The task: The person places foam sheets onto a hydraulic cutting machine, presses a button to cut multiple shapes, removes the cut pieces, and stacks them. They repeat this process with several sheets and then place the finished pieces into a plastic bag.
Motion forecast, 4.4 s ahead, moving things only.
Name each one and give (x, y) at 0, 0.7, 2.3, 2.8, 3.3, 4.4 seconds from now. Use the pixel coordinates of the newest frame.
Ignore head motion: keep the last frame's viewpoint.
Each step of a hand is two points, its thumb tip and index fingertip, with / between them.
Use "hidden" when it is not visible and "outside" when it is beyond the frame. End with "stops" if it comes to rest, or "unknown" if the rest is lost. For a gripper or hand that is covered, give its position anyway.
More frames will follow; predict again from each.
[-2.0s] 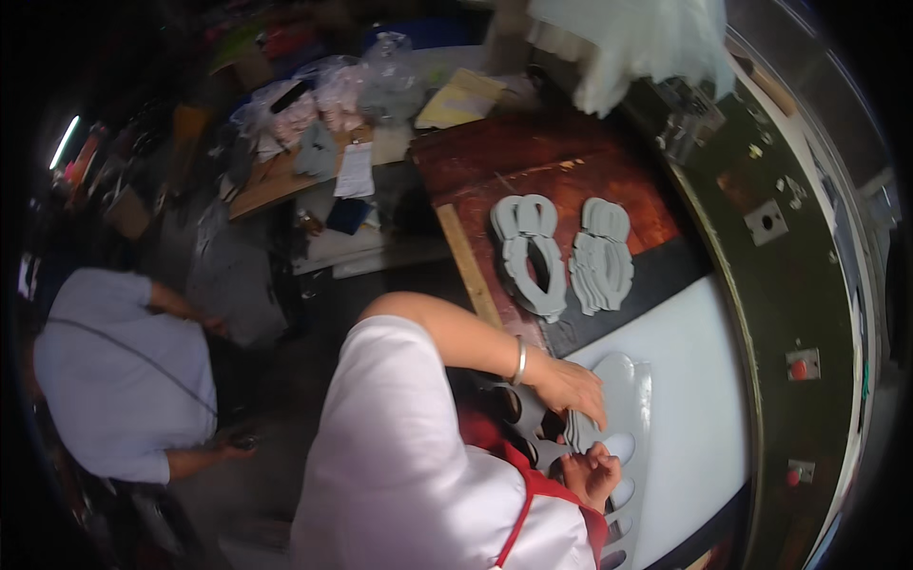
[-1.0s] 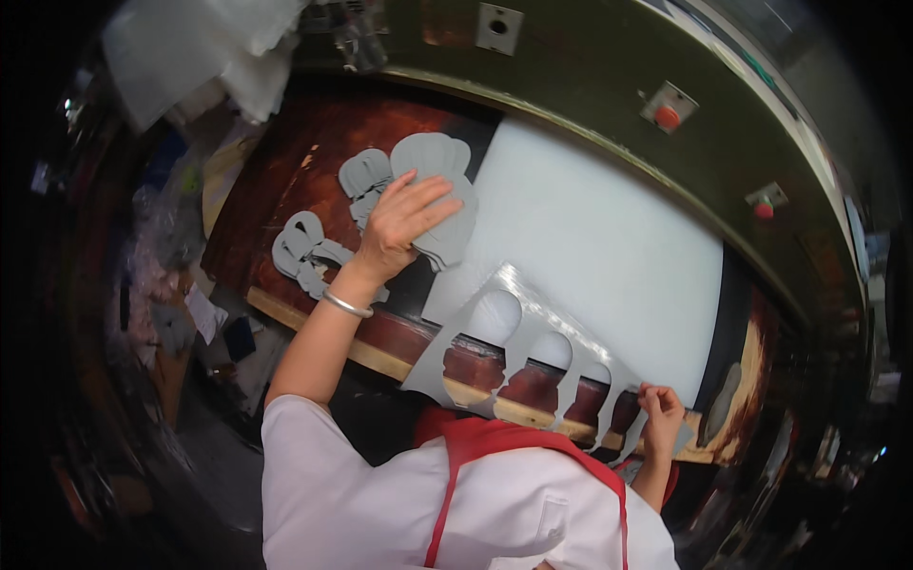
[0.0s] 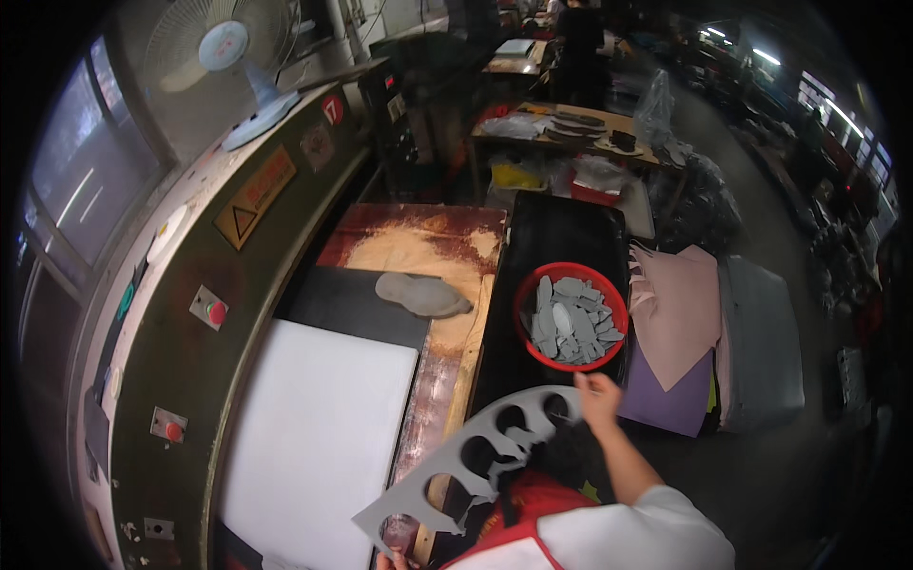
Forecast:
grey foam scrap sheet with holes: (471, 453) (746, 423) hidden outside stops
plain grey foam sheet: (759, 342) (759, 342) (759, 342) (759, 342) (759, 342) (780, 363)
left hand: (401, 554)/(402, 548) (708, 450)/(702, 444) unknown

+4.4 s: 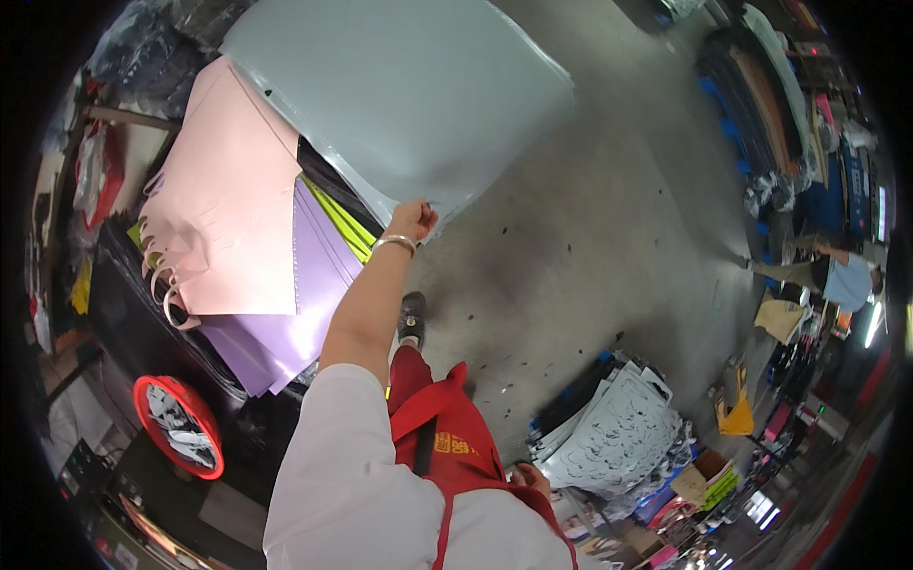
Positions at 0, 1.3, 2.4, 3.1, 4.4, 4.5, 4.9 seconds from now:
plain grey foam sheet: (399, 93) outside outside outside outside outside outside
left hand: (426, 197)/(421, 203) (500, 523)/(496, 506) outside outside outside outside outside
right hand: (513, 473)/(516, 465) (588, 463)/(563, 453) unknown

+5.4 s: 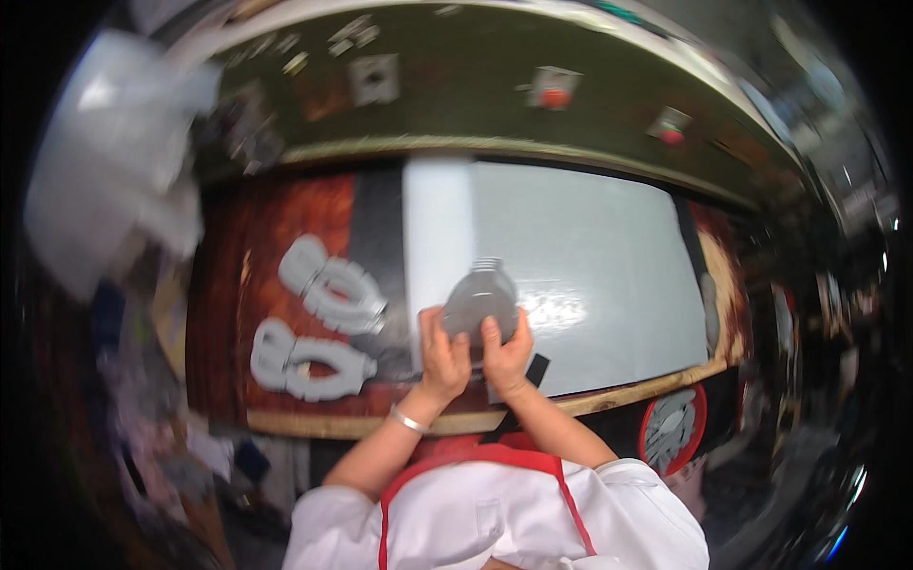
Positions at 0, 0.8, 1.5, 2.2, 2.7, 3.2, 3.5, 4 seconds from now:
small bunch of grey cut foam pieces: (479, 306) (669, 370) (686, 368) (573, 355) (285, 418) (323, 379) hidden hidden
thick stack of grey foam shoe cutouts: (311, 363) (311, 363) (311, 363) (311, 363) (311, 363) (321, 385) (325, 382) hidden
left hand: (465, 331)/(447, 304) (656, 382)/(656, 360) (672, 344)/(667, 356) (565, 371)/(552, 350) (281, 398)/(288, 385) (331, 373)/(334, 343) (350, 365)/(367, 346) (350, 364)/(328, 316)
right hand: (484, 319)/(497, 306) (666, 391)/(657, 401) (693, 422)/(684, 417) (712, 368)/(708, 364) (521, 382)/(514, 375) (357, 403)/(380, 379) (370, 390)/(392, 367) (264, 346)/(272, 318)

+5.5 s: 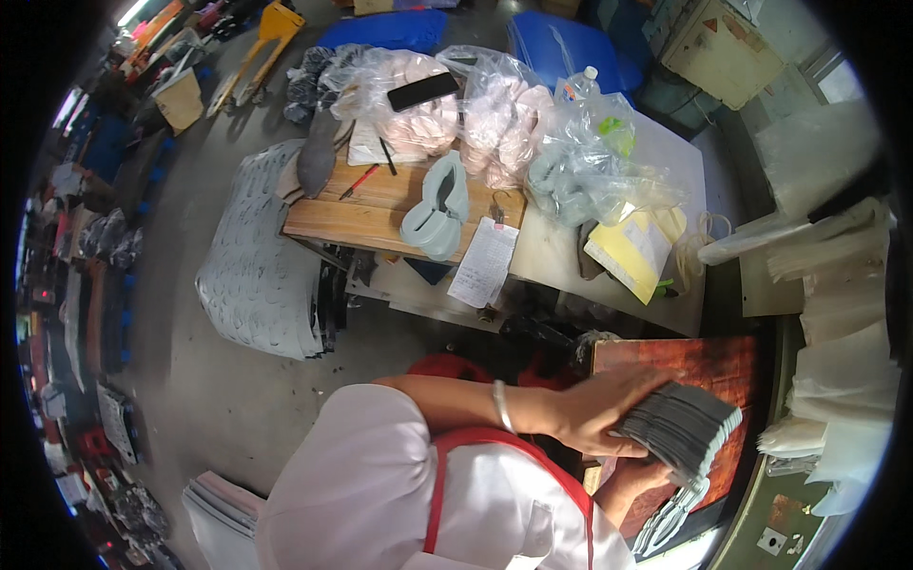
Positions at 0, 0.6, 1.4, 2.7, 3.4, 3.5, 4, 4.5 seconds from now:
thick stack of grey foam shoe cutouts: (678, 430) (533, 256) (463, 371) (379, 199) (402, 205) (403, 210) (416, 208) (415, 211)
left hand: (636, 457)/(675, 368) (489, 309)/(493, 243) (458, 374)/(470, 370) (394, 183)/(416, 174) (394, 185)/(392, 168) (382, 201)/(378, 201) (404, 223)/(398, 216) (399, 219)/(394, 215)
right hand: (672, 459)/(679, 422) (578, 270)/(564, 268) (490, 344)/(489, 325) (372, 250)/(390, 252) (392, 250)/(405, 254) (394, 248)/(406, 254) (413, 265)/(430, 275) (421, 323)/(420, 321)

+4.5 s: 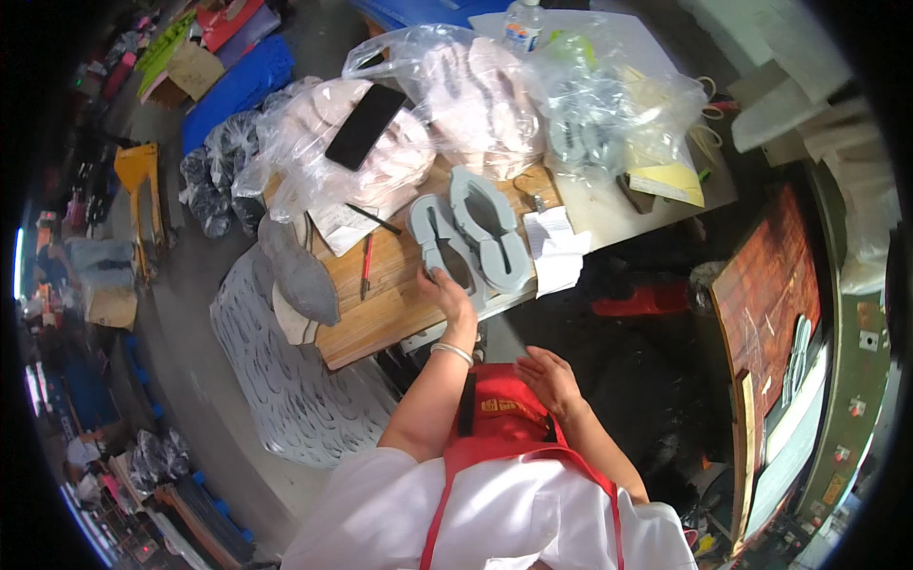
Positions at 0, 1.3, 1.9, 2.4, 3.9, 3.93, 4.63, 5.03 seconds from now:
plain grey foam sheet: hidden (775, 482) (761, 463) (769, 441) stops
sole-shaped cutting die: hidden (751, 533) (751, 533) (751, 533) (790, 443) (790, 443) hidden hidden
sliding wooden press table with white board: (778, 370) (778, 370) (778, 370) (778, 370) (778, 370) (778, 370) (774, 429) (811, 427)
left hand: (433, 268)/(419, 265) (746, 500)/(754, 504) (751, 463)/(774, 447) (787, 429)/(789, 416) (768, 435)/(783, 424) (768, 434)/(783, 423) (792, 377)/(792, 368) (811, 341)/(809, 334)

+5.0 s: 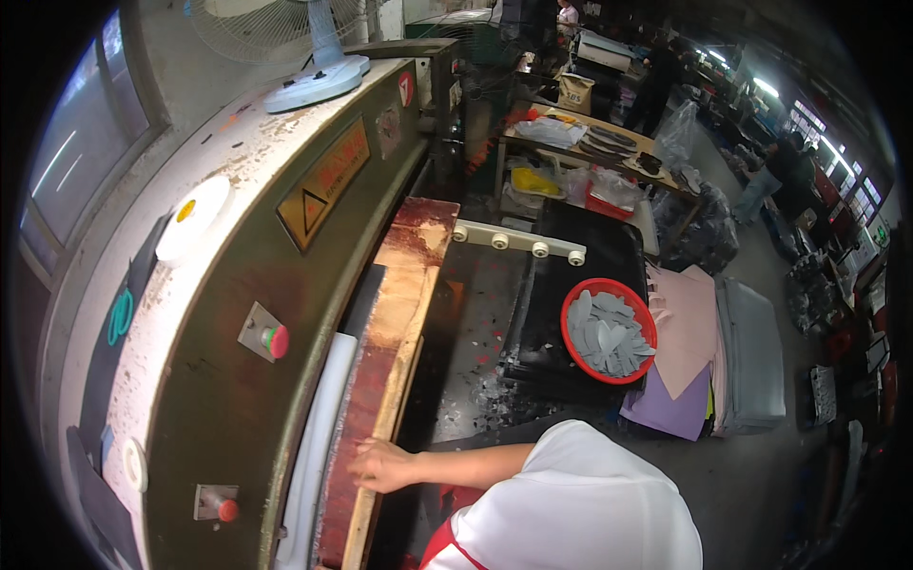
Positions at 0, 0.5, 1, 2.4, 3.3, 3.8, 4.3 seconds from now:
sole-shaped cutting die: hidden (321, 553) (334, 535) (309, 476) (384, 487) (373, 454) hidden
sliding wooden press table with white board: (364, 413) (381, 440) (365, 526) (343, 487) (414, 513) (410, 506) (372, 493)
left hand: (321, 568)/outside outside outside (340, 555)/(343, 557) outside outside (365, 563)/(367, 564)
right hand: (355, 475)/(344, 461) (349, 513)/(334, 495) (384, 553)/(330, 508) (388, 442)/(375, 427) (429, 519)/(385, 478) (380, 453)/(355, 395) (317, 357)/(342, 289)

